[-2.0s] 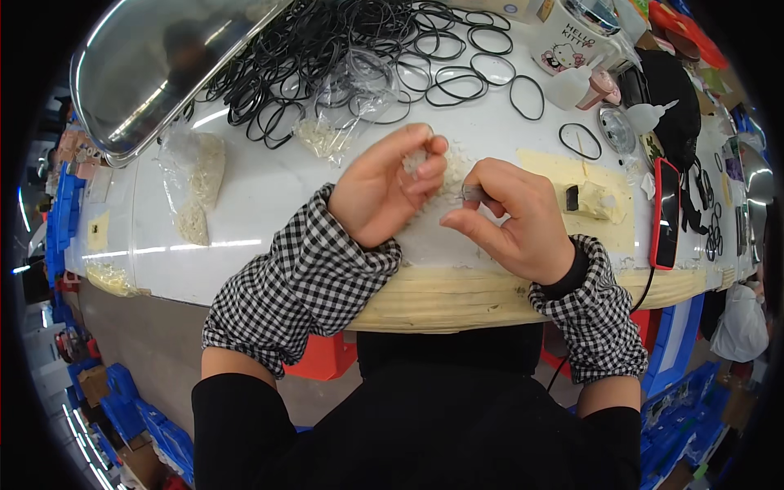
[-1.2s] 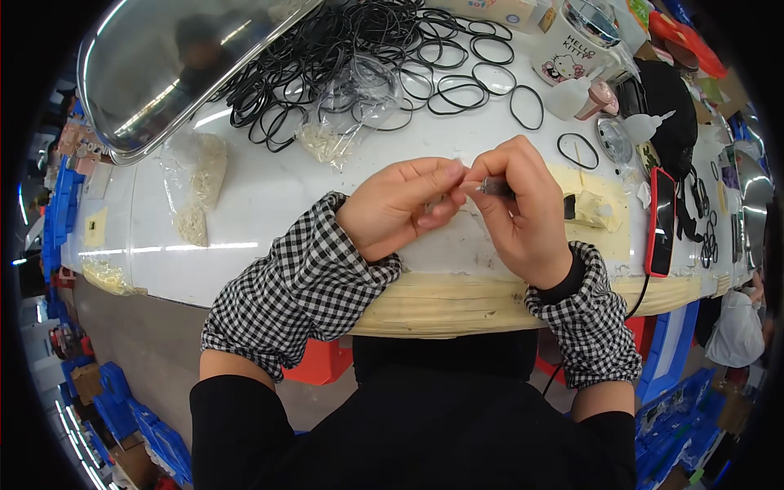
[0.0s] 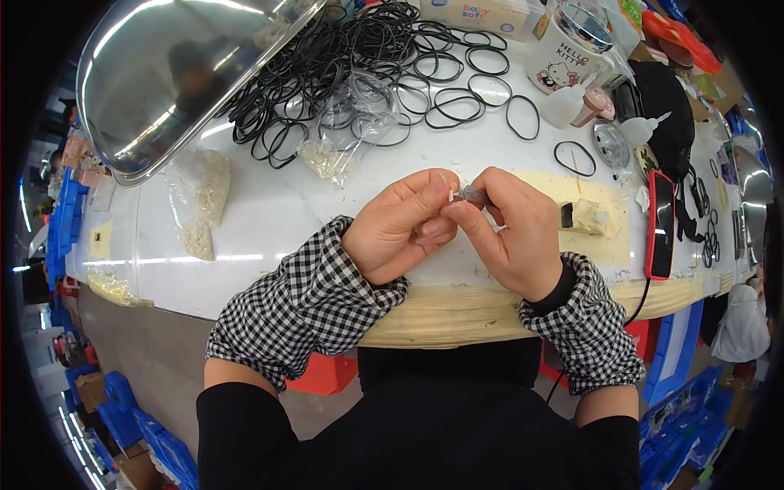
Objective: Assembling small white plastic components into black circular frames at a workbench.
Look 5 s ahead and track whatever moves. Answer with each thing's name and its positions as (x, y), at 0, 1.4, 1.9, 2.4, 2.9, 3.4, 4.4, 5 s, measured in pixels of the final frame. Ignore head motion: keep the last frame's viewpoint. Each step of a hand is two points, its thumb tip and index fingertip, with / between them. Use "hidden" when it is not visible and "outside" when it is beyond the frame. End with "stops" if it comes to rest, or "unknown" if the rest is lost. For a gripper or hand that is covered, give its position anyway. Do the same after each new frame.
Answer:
small metal trimming blade: (472, 195) (470, 203) (471, 201) (471, 200) (471, 204) (472, 204) (489, 190) (481, 186)
right hand: (449, 209)/(482, 206) (447, 214)/(474, 212) (447, 212)/(477, 211) (446, 212)/(478, 210) (448, 216)/(480, 213) (449, 215)/(481, 212) (477, 192)/(479, 179) (457, 199)/(487, 198)

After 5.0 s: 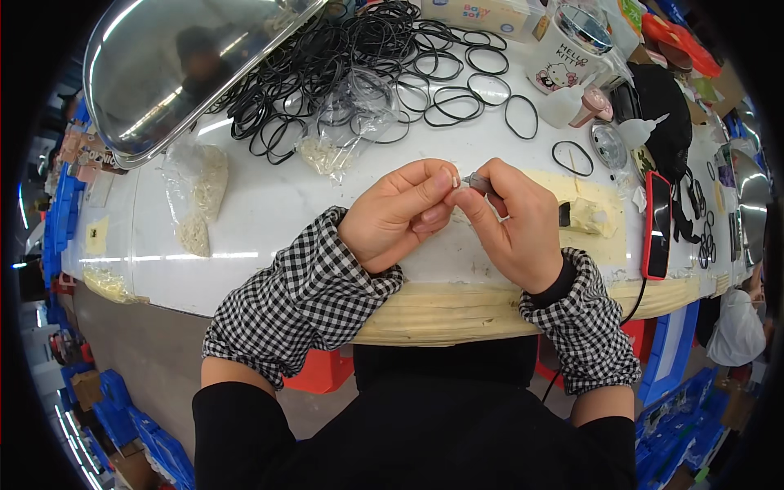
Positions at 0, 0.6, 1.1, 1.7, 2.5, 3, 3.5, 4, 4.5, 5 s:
small metal trimming blade: (479, 184) (473, 190) (474, 189) (474, 191) (470, 209) (507, 190) (506, 214) (488, 228) stops
small white plastic piece: (456, 180) (456, 187) (456, 189) (457, 191) (454, 182) (455, 181) (452, 216) (437, 241) (439, 235) (439, 232)
right hand: (455, 196)/(484, 196) (453, 201)/(481, 202) (452, 200)/(483, 199) (452, 203)/(484, 200) (447, 220)/(482, 217) (462, 207)/(479, 193) (456, 230)/(470, 216) (443, 246)/(455, 232) stops

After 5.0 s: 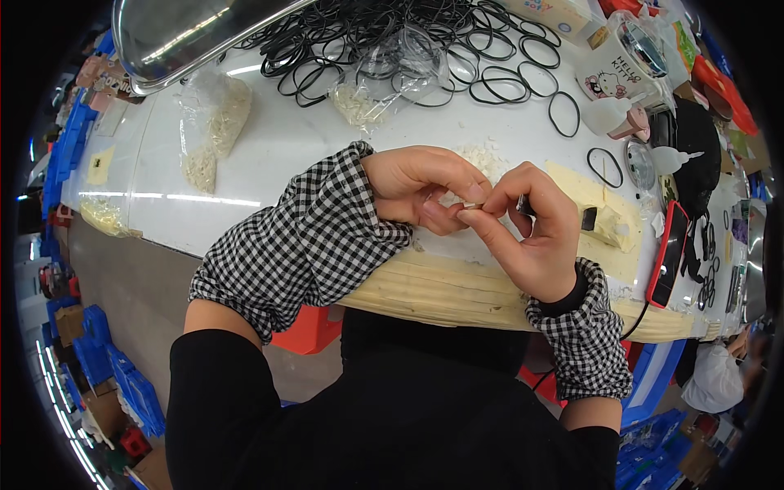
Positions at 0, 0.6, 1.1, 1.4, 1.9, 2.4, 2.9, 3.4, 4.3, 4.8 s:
small metal trimming blade: (524, 206) (549, 185) (551, 194) (553, 190) (557, 190) (514, 183) (505, 185) (540, 177) (508, 178) (507, 184)
small white plastic piece: (470, 205) (499, 175) (497, 182) (503, 173) (505, 169) hidden hidden hidden hidden hidden
left hand: (480, 193)/(479, 217) (489, 161)/(511, 186) (490, 165)/(509, 194) (489, 161)/(502, 181) (489, 157)/(501, 174) (437, 122)/(458, 125) (448, 112)/(472, 128) (486, 150)/(506, 174) (481, 158)/(495, 173) (485, 160)/(494, 178)
right hand: (472, 214)/(491, 206) (497, 187)/(516, 179) (498, 195)/(514, 186) (503, 187)/(516, 176) (506, 186)/(518, 175) (506, 194)/(518, 187) (498, 191)/(511, 181) (498, 182)/(517, 176) (484, 184)/(515, 186) (484, 190)/(514, 190)

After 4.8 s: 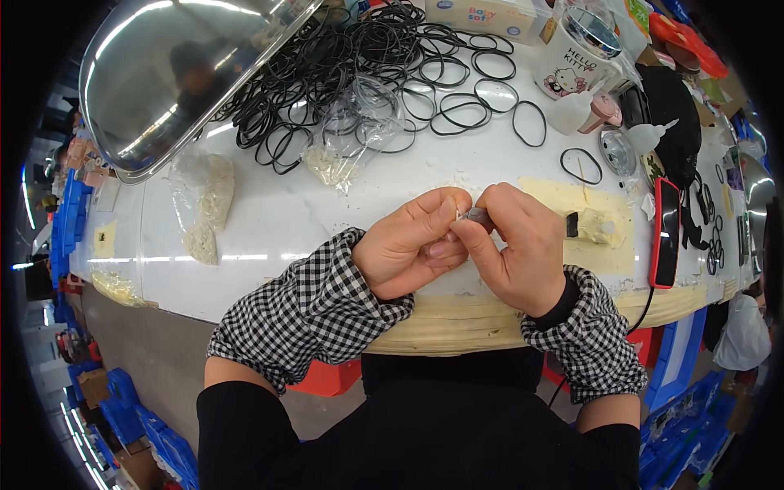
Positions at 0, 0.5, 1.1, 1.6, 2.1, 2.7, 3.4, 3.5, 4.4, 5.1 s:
small metal trimming blade: (475, 216) (494, 199) (469, 215) (490, 208) (504, 208) (479, 208) (474, 216) (474, 215) (473, 219) (488, 215)
small white plastic piece: hidden hidden hidden (466, 199) (465, 204) (454, 209) (454, 216) stops
left hand: (448, 199)/(459, 215) (445, 191)/(459, 211) (408, 159)/(424, 160) (448, 186)/(465, 205) (447, 190)/(463, 203) (442, 188)/(461, 207) (445, 194)/(460, 214) (448, 194)/(460, 212) (447, 197)/(459, 216) (454, 205)/(465, 225)
right hand: (454, 227)/(483, 220) (468, 211)/(496, 210) (471, 227)/(481, 219) (479, 211)/(481, 194) (474, 216)/(484, 204) (451, 228)/(486, 217) (449, 227)/(483, 222) (450, 226)/(484, 222) (447, 230)/(483, 228) (465, 224)/(483, 236)

